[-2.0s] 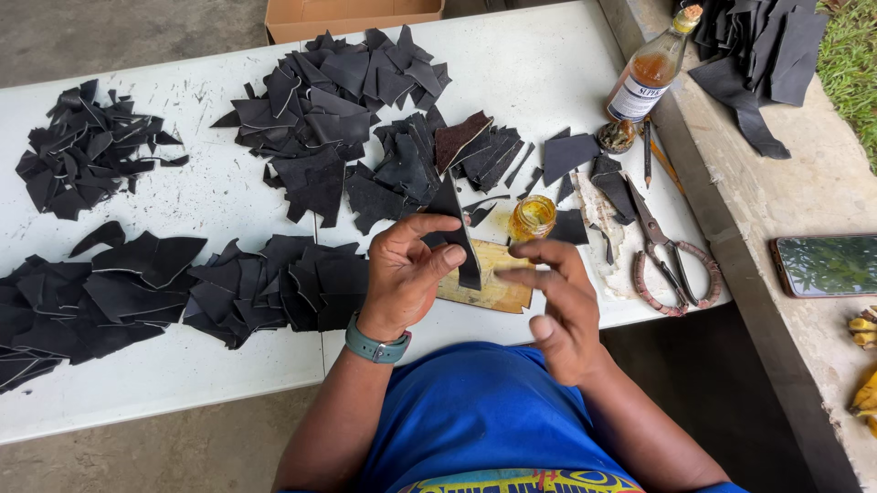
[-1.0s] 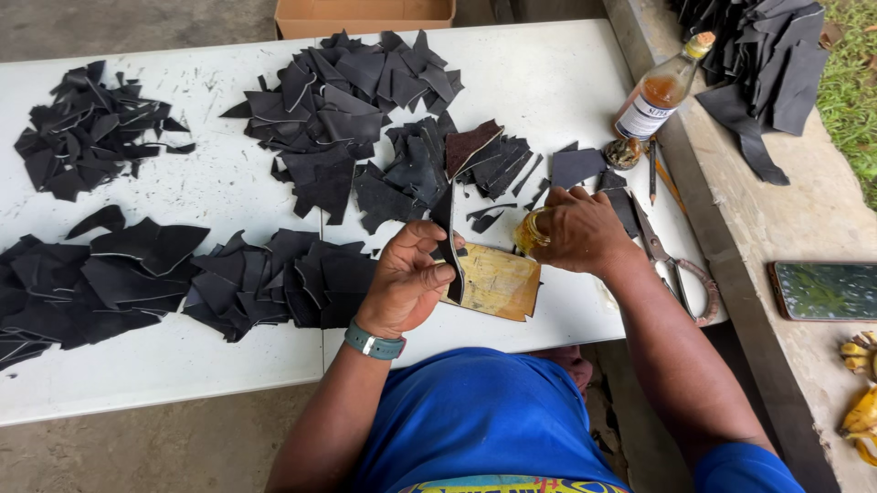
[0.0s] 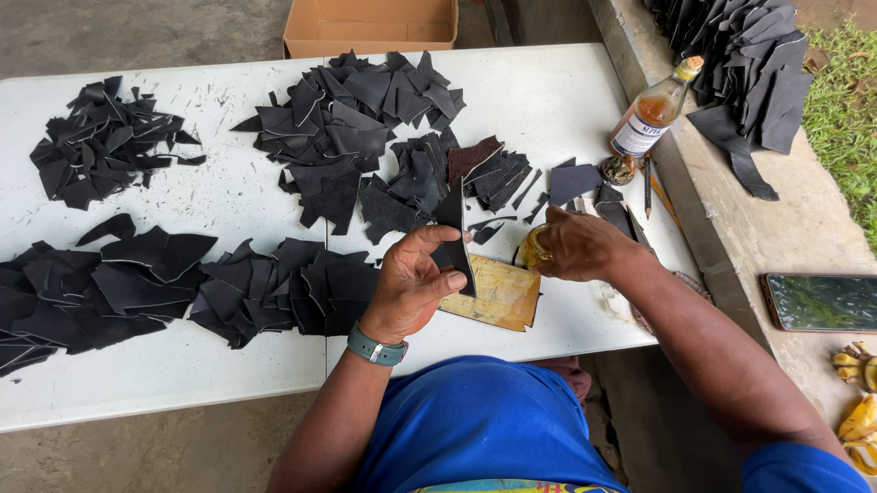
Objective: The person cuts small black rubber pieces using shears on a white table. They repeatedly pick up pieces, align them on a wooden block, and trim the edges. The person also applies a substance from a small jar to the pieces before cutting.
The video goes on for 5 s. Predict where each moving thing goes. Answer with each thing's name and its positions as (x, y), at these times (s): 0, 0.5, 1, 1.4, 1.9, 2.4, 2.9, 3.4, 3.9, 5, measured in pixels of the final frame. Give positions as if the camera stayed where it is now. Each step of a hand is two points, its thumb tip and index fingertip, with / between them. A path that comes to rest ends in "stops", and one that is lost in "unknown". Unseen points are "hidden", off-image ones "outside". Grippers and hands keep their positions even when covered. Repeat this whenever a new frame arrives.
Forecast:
wide black rubber piece: (454, 238) (456, 236) (463, 230) (459, 222) (476, 232) (458, 230) (435, 248) (435, 248) (435, 248) (483, 206)
small glass jar of yellow glue: (536, 248) (548, 234) (566, 232) (566, 232) (566, 232) (566, 232) (547, 237) (547, 237) (544, 234) (559, 232)
left hand: (460, 279)/(457, 237) (462, 276)/(456, 239) (476, 273)/(471, 228) (475, 268)/(468, 218) (478, 280)/(481, 227) (469, 268)/(469, 218) (555, 263)/(544, 233) (552, 264)/(546, 225) (547, 262)/(543, 226) (491, 254)/(492, 218)
right hand: (535, 273)/(557, 260) (546, 266)/(550, 220) (563, 337)/(493, 254) (510, 344)/(493, 260) (508, 330)/(499, 275) (546, 311)/(543, 266) (560, 263)/(555, 251) (552, 260)/(552, 254) (558, 259)/(547, 248) (530, 338)/(520, 230)

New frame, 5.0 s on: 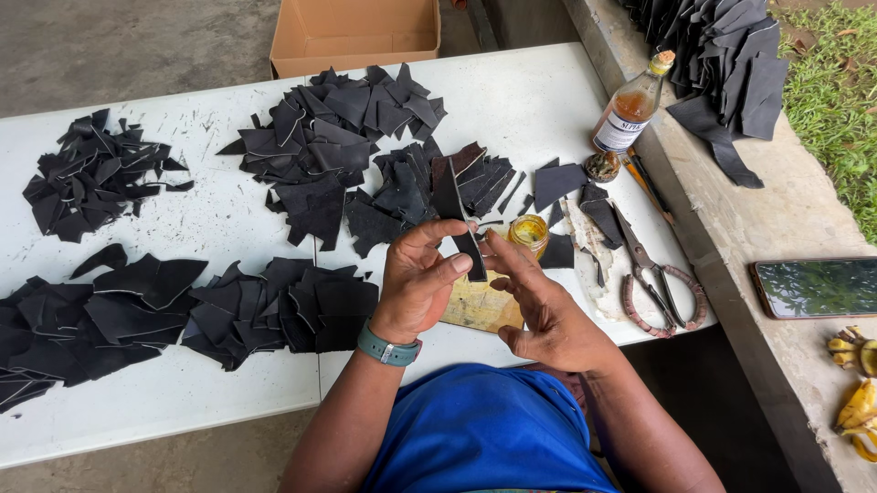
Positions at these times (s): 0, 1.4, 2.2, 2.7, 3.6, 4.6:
wide black rubber piece: (454, 216) (460, 217) (424, 245) stops
left hand: (464, 263)/(463, 228) (463, 276)/(464, 231) (460, 278)/(466, 248) (461, 285)/(467, 237) (460, 296)/(471, 247) (458, 286)/(471, 246)
right hand: (509, 344)/(491, 237) (515, 307)/(484, 280) (523, 292)/(500, 232) (523, 283)/(485, 239) (528, 282)/(514, 239) (601, 223)/(597, 170)

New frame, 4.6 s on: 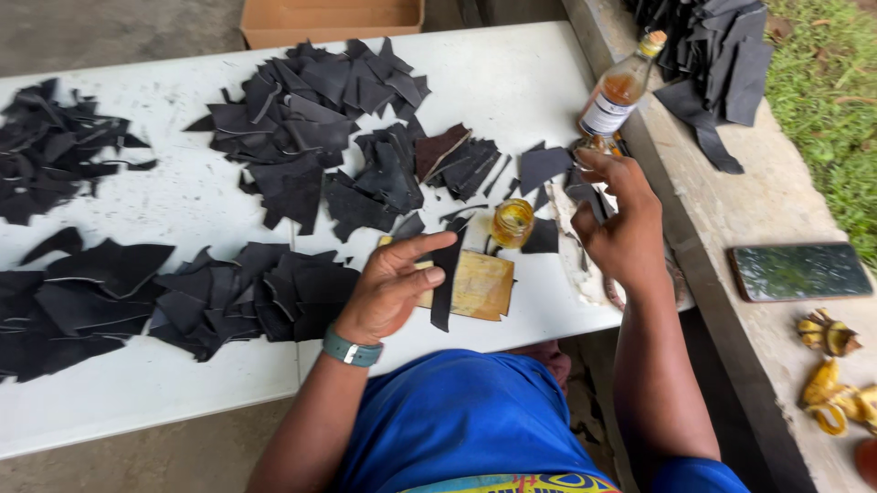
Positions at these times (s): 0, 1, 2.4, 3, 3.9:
narrow black rubber strip: (445, 277) hidden hidden hidden (416, 288)
small glass jar of yellow glue: (511, 223) (524, 214) (535, 209) (542, 212) (605, 160)
crusty dark jar lid: (589, 148) (593, 153) (563, 187) (579, 189) (617, 145)
left hand: (441, 277)/(454, 235) (505, 231)/(490, 217) (556, 232)/(525, 189) (545, 248)/(531, 185) (398, 257)/(379, 241)
right hand: (585, 212)/(583, 158) (575, 162)/(593, 139) (585, 191)/(580, 176) (558, 223)/(624, 133) (635, 160)/(665, 125)

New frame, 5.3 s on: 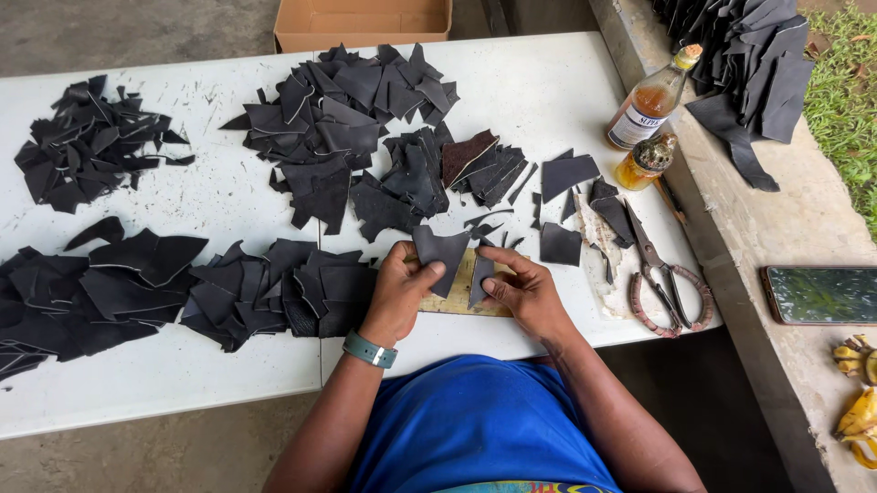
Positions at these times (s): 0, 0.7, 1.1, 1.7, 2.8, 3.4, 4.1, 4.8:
left hand: (440, 265)/(434, 251) (448, 278)/(444, 253) (448, 276)/(442, 251) (447, 277)/(441, 251) (451, 281)/(442, 250) (457, 290)/(443, 248) (460, 291)/(442, 255) (462, 280)/(463, 264)
right hand: (485, 286)/(480, 254) (487, 289)/(475, 247) (483, 295)/(477, 243) (480, 298)/(473, 245) (474, 294)/(474, 243) (475, 292)/(477, 241) (476, 296)/(476, 243) (480, 285)/(485, 232)

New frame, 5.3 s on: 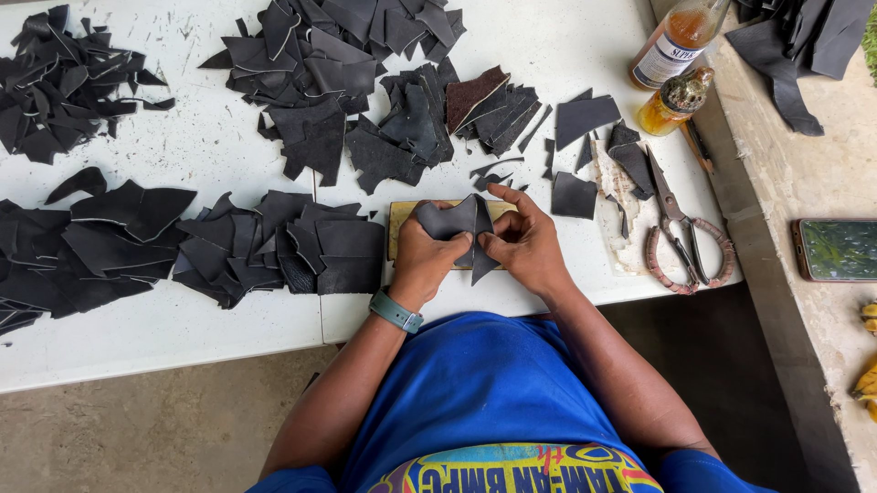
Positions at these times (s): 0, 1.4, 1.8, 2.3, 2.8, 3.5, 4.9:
wide black rubber piece: (448, 222) (451, 222) (451, 228) (457, 231) (460, 233) (461, 232) (474, 223)
left hand: (470, 235)/(459, 211) (471, 224)/(462, 210) (467, 222)/(469, 203) (471, 212)/(471, 200) (472, 211)/(470, 201) (474, 211)/(472, 205) (474, 243)/(463, 195)
right hand: (482, 242)/(491, 190) (483, 230)/(488, 206) (484, 226)/(482, 213) (493, 211)/(504, 183) (492, 213)/(503, 194) (492, 212)/(505, 193) (494, 248)/(505, 214)

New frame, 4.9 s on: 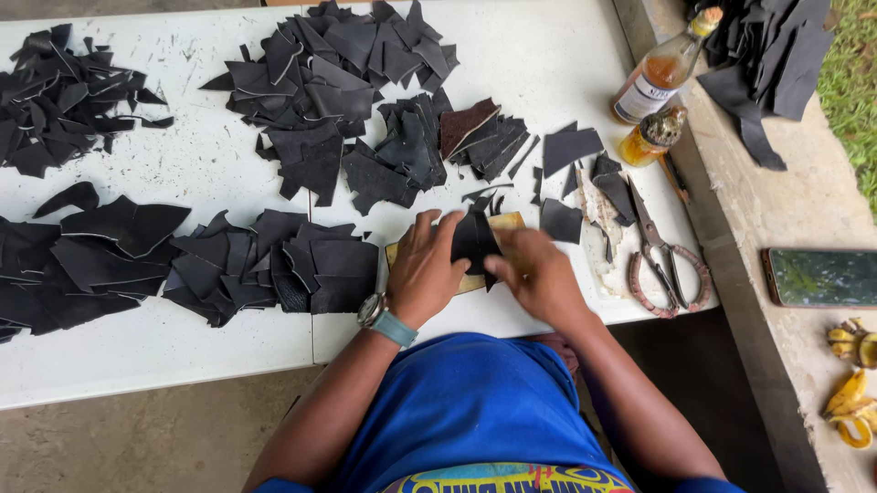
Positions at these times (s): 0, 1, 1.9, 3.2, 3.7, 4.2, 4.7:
wide black rubber piece: (469, 240) (469, 228) (470, 244) (472, 245) (461, 257) (442, 236) (455, 228)
narrow black rubber strip: (489, 253) (489, 233) (490, 265) (491, 264) (481, 268) (467, 245) (479, 236)
flat yellowish wooden block: (459, 256) (459, 256) (459, 256) (459, 256) (451, 242) (438, 252) (452, 241)
left hand: (468, 260)/(459, 212) (468, 255)/(463, 228) (478, 285)/(473, 273) (479, 287)/(472, 266) (443, 246)/(433, 227) (426, 233)/(416, 212) (437, 207)/(433, 185)
right hand: (488, 264)/(499, 232) (483, 283)/(480, 246) (496, 274)/(485, 249) (496, 282)/(483, 261) (525, 225)/(532, 213) (487, 227)/(503, 209) (515, 216)/(513, 186)

